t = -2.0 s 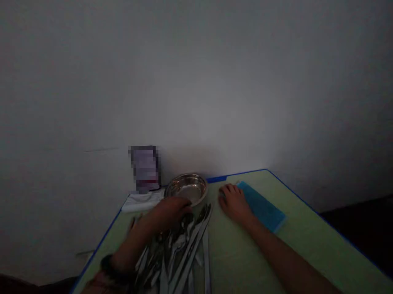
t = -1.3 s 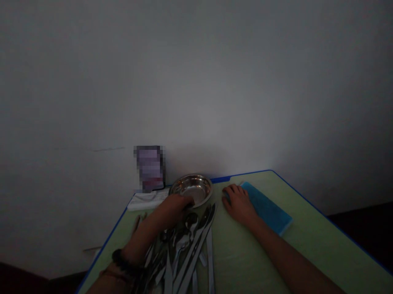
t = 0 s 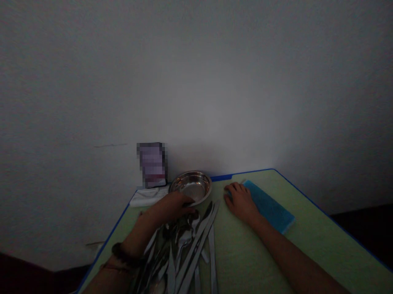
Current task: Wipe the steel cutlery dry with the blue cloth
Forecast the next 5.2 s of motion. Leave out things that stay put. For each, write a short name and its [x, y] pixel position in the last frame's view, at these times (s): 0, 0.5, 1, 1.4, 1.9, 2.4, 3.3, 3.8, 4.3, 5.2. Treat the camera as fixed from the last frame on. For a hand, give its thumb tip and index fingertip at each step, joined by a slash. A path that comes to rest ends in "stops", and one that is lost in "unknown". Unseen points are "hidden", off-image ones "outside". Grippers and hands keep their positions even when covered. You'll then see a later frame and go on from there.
blue cloth: [271, 207] [271, 207] [271, 207] [271, 207] [271, 207] [271, 207] [271, 207] [271, 207] [271, 207] [263, 217]
left hand: [195, 211]/[195, 209] [194, 210]/[197, 207] [194, 210]/[196, 207] [195, 210]/[196, 208] [194, 210]/[196, 208] [194, 210]/[196, 208] [143, 230]/[142, 222] [155, 221]/[154, 213] [184, 225]/[172, 230] [176, 207]/[178, 203]
right hand: [227, 195]/[225, 189] [226, 195]/[225, 189] [226, 195]/[225, 189] [227, 195]/[225, 190] [227, 195]/[225, 190] [227, 195]/[225, 190] [227, 196]/[225, 191] [227, 197]/[225, 191] [227, 196]/[225, 191] [237, 203]/[238, 190]

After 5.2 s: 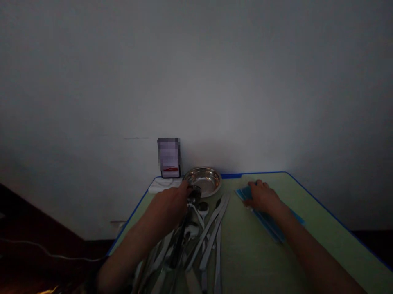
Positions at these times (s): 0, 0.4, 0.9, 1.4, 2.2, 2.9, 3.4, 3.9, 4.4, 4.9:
blue cloth: [270, 217] [272, 222] [254, 161] [218, 155] [231, 156] [221, 163] [223, 156] [235, 152] [226, 160] [239, 179]
steel spoon: [184, 221] [218, 177] [215, 162] [216, 163] [218, 165] [207, 168] [216, 168] [222, 173] [213, 171] [221, 173]
left hand: [188, 194]/[190, 192] [223, 164]/[225, 164] [221, 164]/[217, 182] unknown
right hand: [245, 201]/[246, 188] [255, 191]/[254, 192] [273, 148]/[274, 147] [232, 159]/[220, 154] [240, 142]/[238, 148] [226, 154]/[225, 156] [237, 143]/[231, 147] [237, 144]/[238, 142] [233, 152]/[229, 153] [237, 170]/[233, 170]

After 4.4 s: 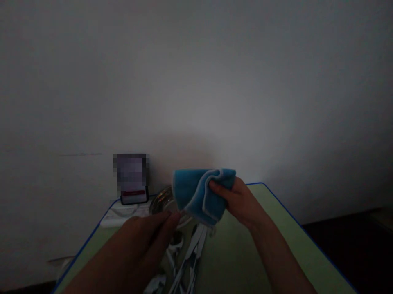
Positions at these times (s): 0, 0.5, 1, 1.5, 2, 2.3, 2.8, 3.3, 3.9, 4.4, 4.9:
blue cloth: [202, 192] [218, 216] [211, 186] [219, 203] [224, 214] [222, 208] [215, 188] [222, 172] [203, 185] [220, 180] [232, 218]
steel spoon: [186, 211] [196, 214] [196, 201] [197, 200] [201, 208] [197, 206] [203, 201] [205, 201] [205, 201] [201, 189] [202, 205]
left hand: [184, 219]/[182, 241] [180, 226]/[173, 246] [190, 211]/[189, 227] [178, 209]/[175, 215] [189, 215]/[188, 225] [189, 212]/[187, 230] [199, 210]/[199, 230] [190, 222]/[193, 208] [200, 227]/[193, 241] [172, 211]/[170, 228] [170, 210]/[168, 217]
right hand: [211, 185]/[206, 184] [215, 210]/[210, 208] [220, 170]/[214, 177] [222, 193]/[217, 194] [222, 203]/[218, 202] [221, 186]/[219, 192] [226, 170]/[220, 182] [233, 164]/[230, 162] [222, 173]/[212, 171] [227, 167]/[224, 166] [230, 209]/[219, 204]

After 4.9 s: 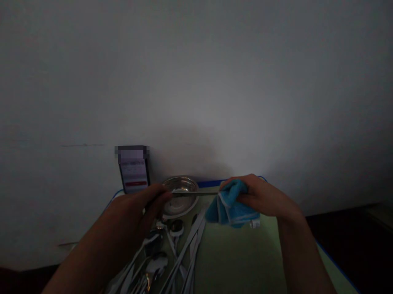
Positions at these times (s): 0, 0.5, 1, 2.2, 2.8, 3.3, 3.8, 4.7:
blue cloth: [230, 207] [233, 223] [224, 230] [224, 208] [214, 173] [213, 176] [225, 170] [208, 200]
steel spoon: [201, 194] [200, 202] [203, 217] [196, 195] [201, 180] [209, 183] [210, 197] [184, 189]
left hand: [171, 197]/[169, 204] [178, 205]/[178, 213] [190, 216]/[186, 231] [174, 193]/[184, 195] [185, 191]/[184, 211] [201, 197]/[202, 204] [203, 209]/[204, 221] [177, 195]/[174, 206]
right hand: [229, 198]/[218, 194] [222, 207]/[214, 204] [221, 224]/[212, 219] [214, 196]/[214, 192] [227, 158]/[219, 161] [220, 163]/[210, 174] [241, 157]/[232, 154] [207, 176]/[207, 186]

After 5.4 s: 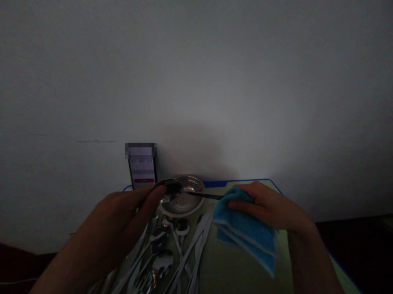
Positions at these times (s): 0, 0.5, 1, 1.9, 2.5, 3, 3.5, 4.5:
blue cloth: [246, 225] [257, 245] [264, 247] [242, 227] [235, 229] [220, 204] [230, 176] [237, 195]
steel spoon: [207, 195] [211, 218] [217, 219] [214, 209] [217, 203] [224, 218] [211, 185] [214, 192]
left hand: [170, 195]/[171, 199] [187, 218]/[178, 242] [197, 205]/[182, 240] [190, 200]/[171, 232] [206, 211]/[199, 221] [204, 199]/[197, 211] [197, 207]/[199, 214] [197, 204]/[189, 224]
right hand: [227, 205]/[225, 209] [230, 220]/[237, 223] [234, 223]/[236, 223] [229, 218]/[241, 222] [220, 216]/[227, 220] [216, 182]/[217, 183] [238, 164]/[235, 158] [236, 179]/[231, 175]

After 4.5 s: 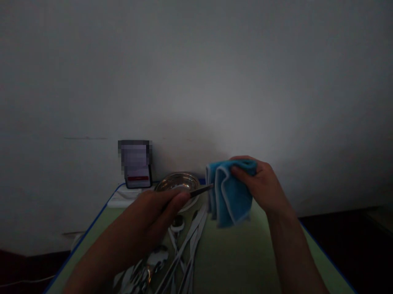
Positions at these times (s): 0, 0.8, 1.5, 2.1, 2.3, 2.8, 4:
blue cloth: [230, 191] [222, 184] [211, 184] [184, 161] [179, 166] [176, 169] [210, 196]
steel spoon: [208, 188] [201, 189] [189, 181] [182, 163] [178, 166] [171, 166] [184, 194]
left hand: [190, 200]/[183, 220] [186, 207]/[181, 226] [173, 173]/[171, 186] [146, 176]/[151, 169] [134, 171]/[145, 163] [130, 169]/[137, 159] [175, 200]/[171, 216]
right hand: [229, 175]/[224, 171] [222, 169]/[222, 162] [216, 164]/[215, 164] [194, 150]/[196, 148] [188, 152]/[192, 153] [186, 153]/[190, 152] [211, 173]/[209, 168]

